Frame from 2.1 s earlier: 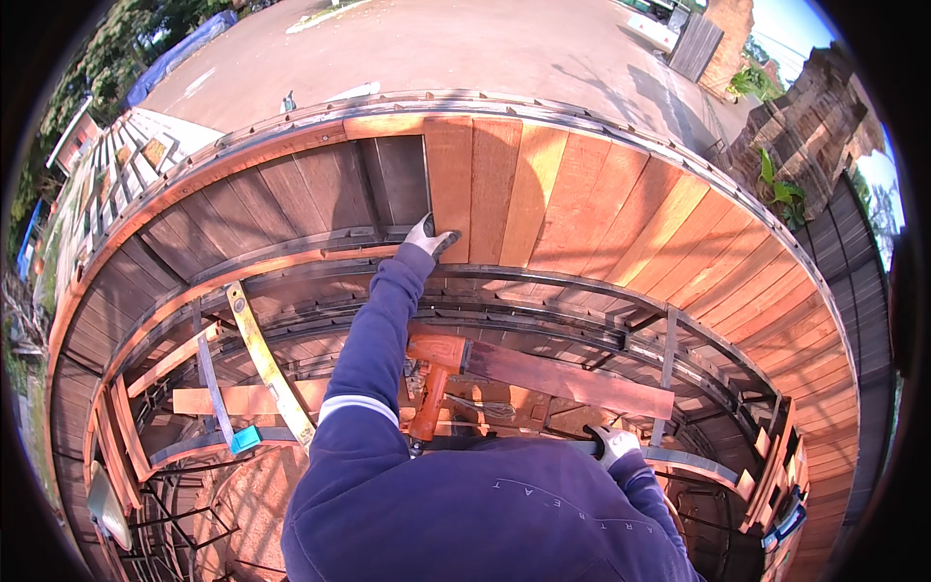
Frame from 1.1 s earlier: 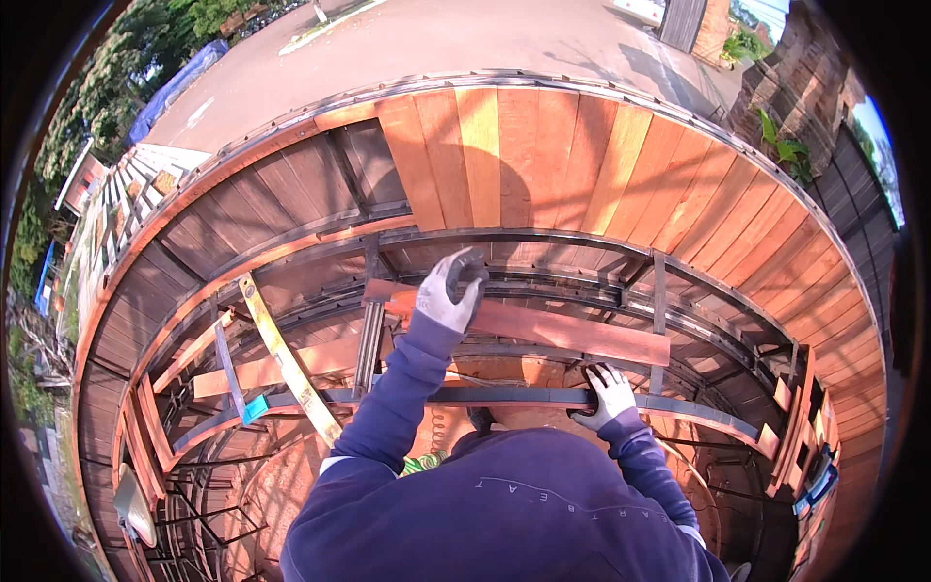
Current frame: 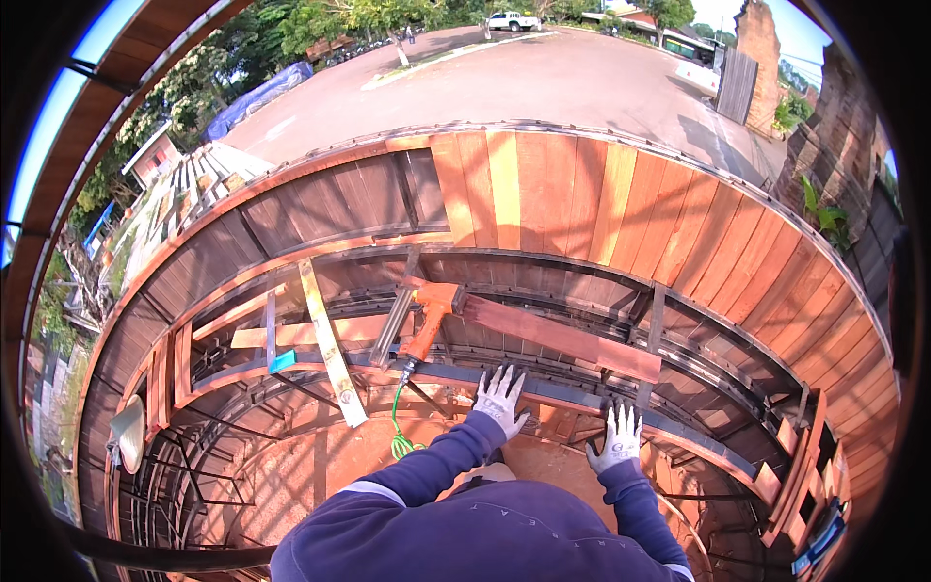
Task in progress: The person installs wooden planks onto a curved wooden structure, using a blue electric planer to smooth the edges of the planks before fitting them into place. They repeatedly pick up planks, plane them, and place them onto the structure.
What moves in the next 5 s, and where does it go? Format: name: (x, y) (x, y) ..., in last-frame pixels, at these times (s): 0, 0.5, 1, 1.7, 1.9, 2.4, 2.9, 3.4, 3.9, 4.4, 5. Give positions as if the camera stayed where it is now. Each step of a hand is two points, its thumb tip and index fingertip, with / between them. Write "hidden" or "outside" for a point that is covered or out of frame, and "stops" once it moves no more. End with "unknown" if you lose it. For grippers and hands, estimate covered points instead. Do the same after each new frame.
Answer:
left hand: (525, 416)/(521, 374) (521, 418)/(531, 382) (515, 408)/(530, 377) (514, 406)/(523, 376) (516, 408)/(521, 377) (570, 459)/(580, 422) (697, 533)/(708, 525) (787, 518)/(806, 501) (781, 510)/(796, 489) (776, 513)/(790, 496) (775, 510)/(788, 493)
right hand: (591, 444)/(614, 404) (547, 426)/(558, 391) (550, 422)/(563, 383) (547, 413)/(553, 384) (548, 414)/(554, 384) (621, 525)/(635, 510) (631, 580)/(640, 576) outside unknown

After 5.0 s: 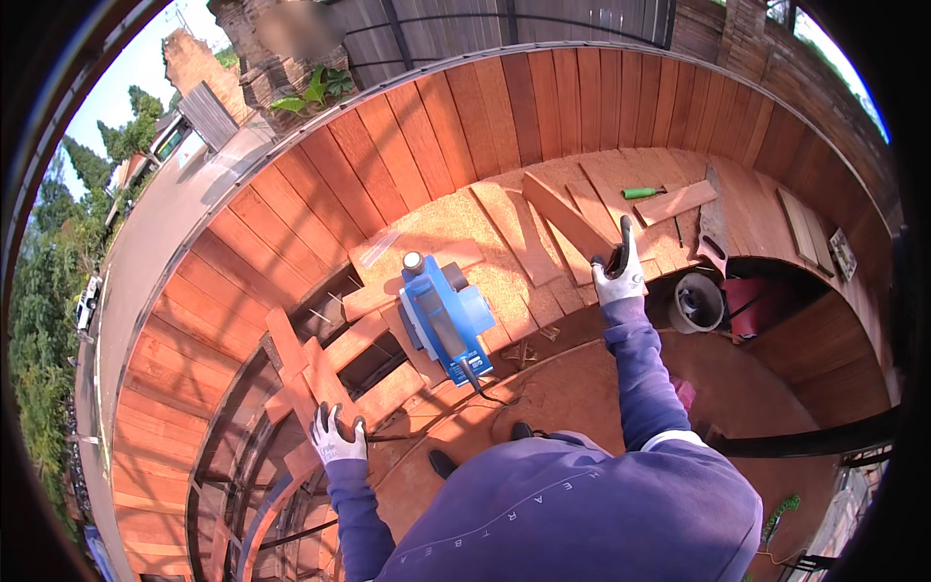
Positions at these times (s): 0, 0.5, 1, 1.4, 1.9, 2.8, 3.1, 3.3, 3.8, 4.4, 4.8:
blue electric planer: (445, 319) (445, 319) (445, 319) (445, 319) (445, 319) (445, 319) (445, 319) (445, 319) (476, 274) (509, 401) outside
reddish wooden plank: (570, 223) (582, 191) (451, 243) (367, 415) (388, 514) (356, 468) (377, 466) (383, 462) (365, 463) stops
left hand: (359, 424)/(337, 409) (357, 415)/(326, 405) (341, 420)/(314, 411) (332, 508)/(327, 495) (407, 501)/(419, 487) (383, 476)/(410, 473) (407, 482)/(406, 466) (417, 482)/(414, 462) (397, 475)/(405, 462) (422, 531)/(425, 536) (369, 573)/(368, 570)
right hand: (597, 263)/(626, 221) (611, 244)/(610, 233) (526, 318)/(510, 288) (430, 458)/(419, 419) (465, 564)/(442, 533) (400, 538)/(387, 509) (411, 508)/(390, 473) (410, 435)/(392, 406) (452, 240)/(457, 238) (502, 406)/(492, 359) outside

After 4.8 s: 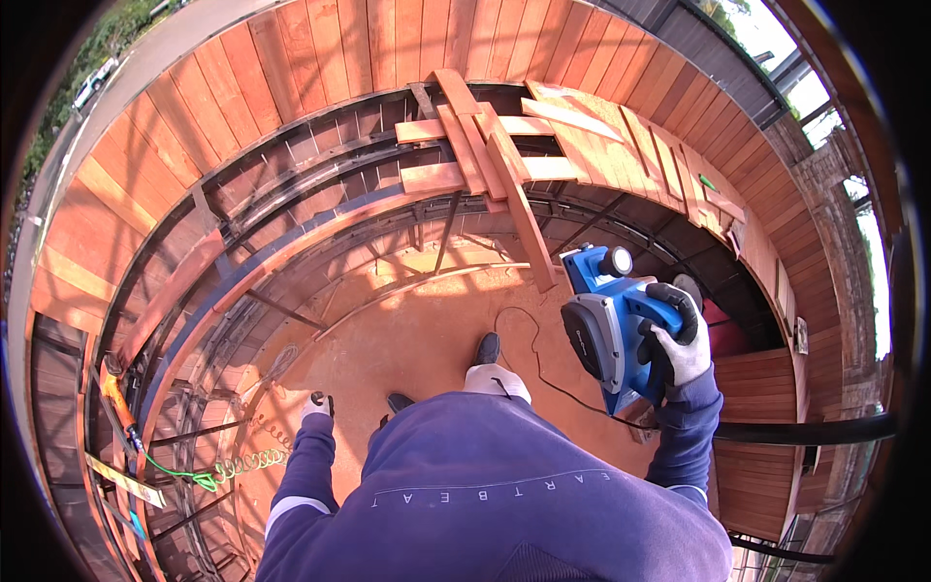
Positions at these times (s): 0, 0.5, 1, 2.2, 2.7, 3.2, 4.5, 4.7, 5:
blue electric planer: (614, 329) (590, 330) (561, 247) (579, 326) (541, 221) (573, 282) (502, 120) (540, 94) (658, 155)
left hand: (327, 397)/(323, 395) (256, 239)/(234, 229) (254, 249)/(238, 244) (262, 247)/(252, 253) (261, 254)/(251, 260) (265, 245)/(256, 254) (261, 255)/(252, 259) (261, 253)/(252, 261) (256, 254)/(248, 254)
right hand: (651, 327)/(656, 292) (616, 327)/(619, 295) (583, 230)/(583, 202) (612, 327)/(614, 291) (568, 203)/(569, 178) (604, 265)/(609, 236) (514, 86)/(520, 84) (554, 60)/(562, 59) (691, 123)/(691, 114)

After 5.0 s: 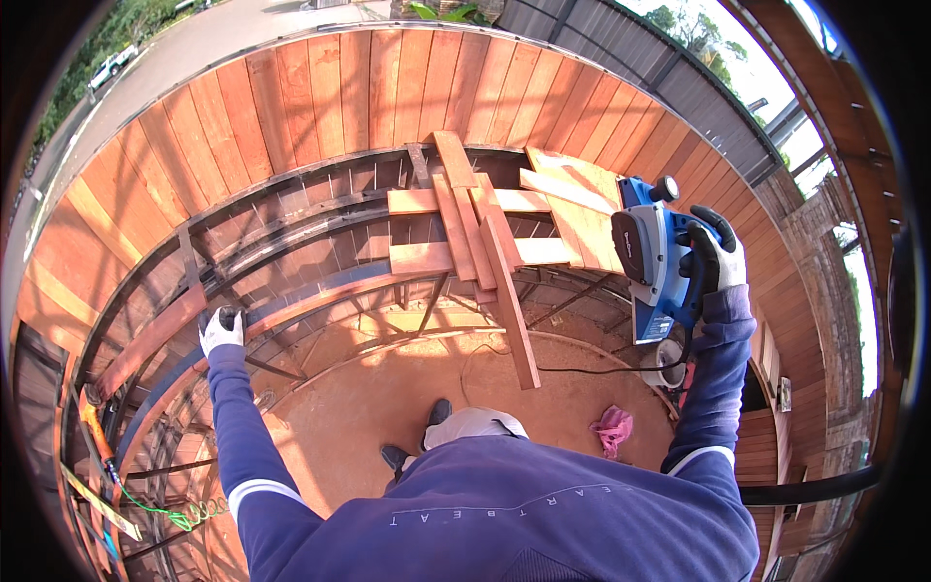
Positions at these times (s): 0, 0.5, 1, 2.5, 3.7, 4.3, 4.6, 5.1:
blue electric planer: (656, 259) (626, 261) (589, 236) (601, 229) stops
reddish wooden plank: (509, 301) (509, 301) (513, 292) (264, 475) hidden (54, 340) (60, 329) (68, 323)
left hand: (238, 314)/(231, 311) (447, 360)/(451, 354) (564, 369)/(516, 320) (291, 566)/(284, 553) unknown
right hand: (695, 224)/(695, 210) (645, 232)/(650, 222) (606, 204)/(612, 192) (268, 387)/(248, 386) (184, 383)/(174, 363) (196, 371)/(198, 356) stops

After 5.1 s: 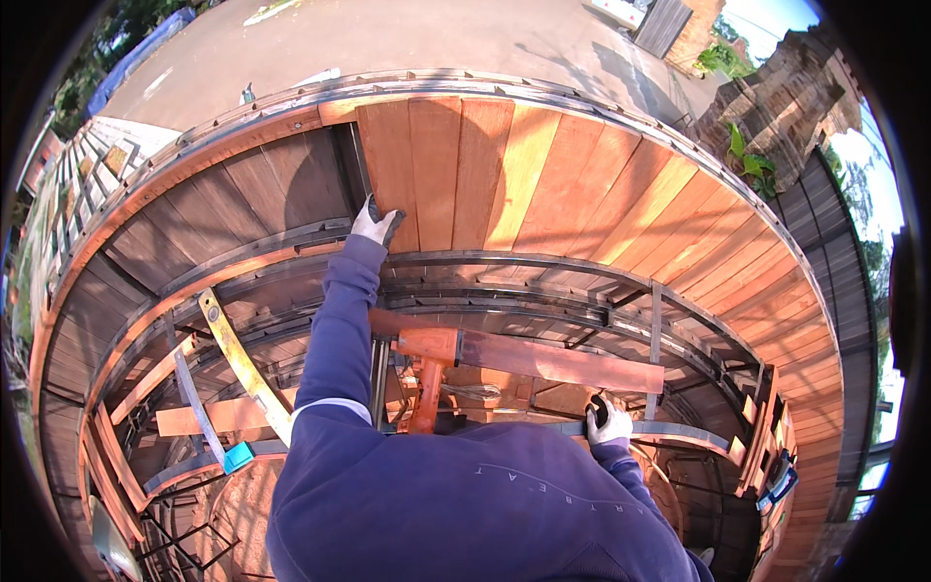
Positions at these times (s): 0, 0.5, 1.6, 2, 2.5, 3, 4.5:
left hand: (395, 212)/(388, 193) (358, 225)/(361, 222) outside (695, 472)/(698, 458) (684, 427)/(674, 418) (679, 421)/(679, 404) (670, 448)/(678, 416)
right hand: (590, 412)/(600, 400) (586, 410)/(598, 398) (573, 558)/(577, 559) (551, 558)/(552, 558) (683, 491)/(694, 479) (693, 453)/(713, 427) (717, 449)/(741, 427)

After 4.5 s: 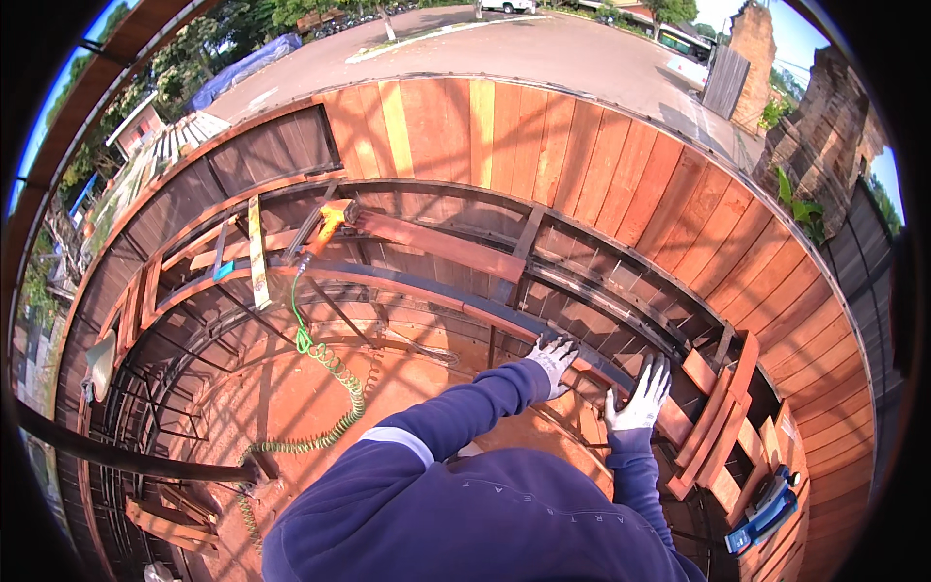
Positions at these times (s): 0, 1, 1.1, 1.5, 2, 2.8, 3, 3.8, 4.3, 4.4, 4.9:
left hand: (563, 386)/(574, 347) (452, 336)/(452, 296) (448, 333)/(446, 292) (505, 355)/(533, 317) (494, 341)/(518, 301) (551, 513)/(562, 526) (510, 572)/outside outside outside outside outside
right hand: (616, 386)/(651, 356) (530, 326)/(554, 285) (534, 342)/(558, 303) (525, 374)/(555, 343) (608, 390)/(652, 365) (461, 550)/(463, 562) (374, 533)/(368, 526) outside outside outside outside

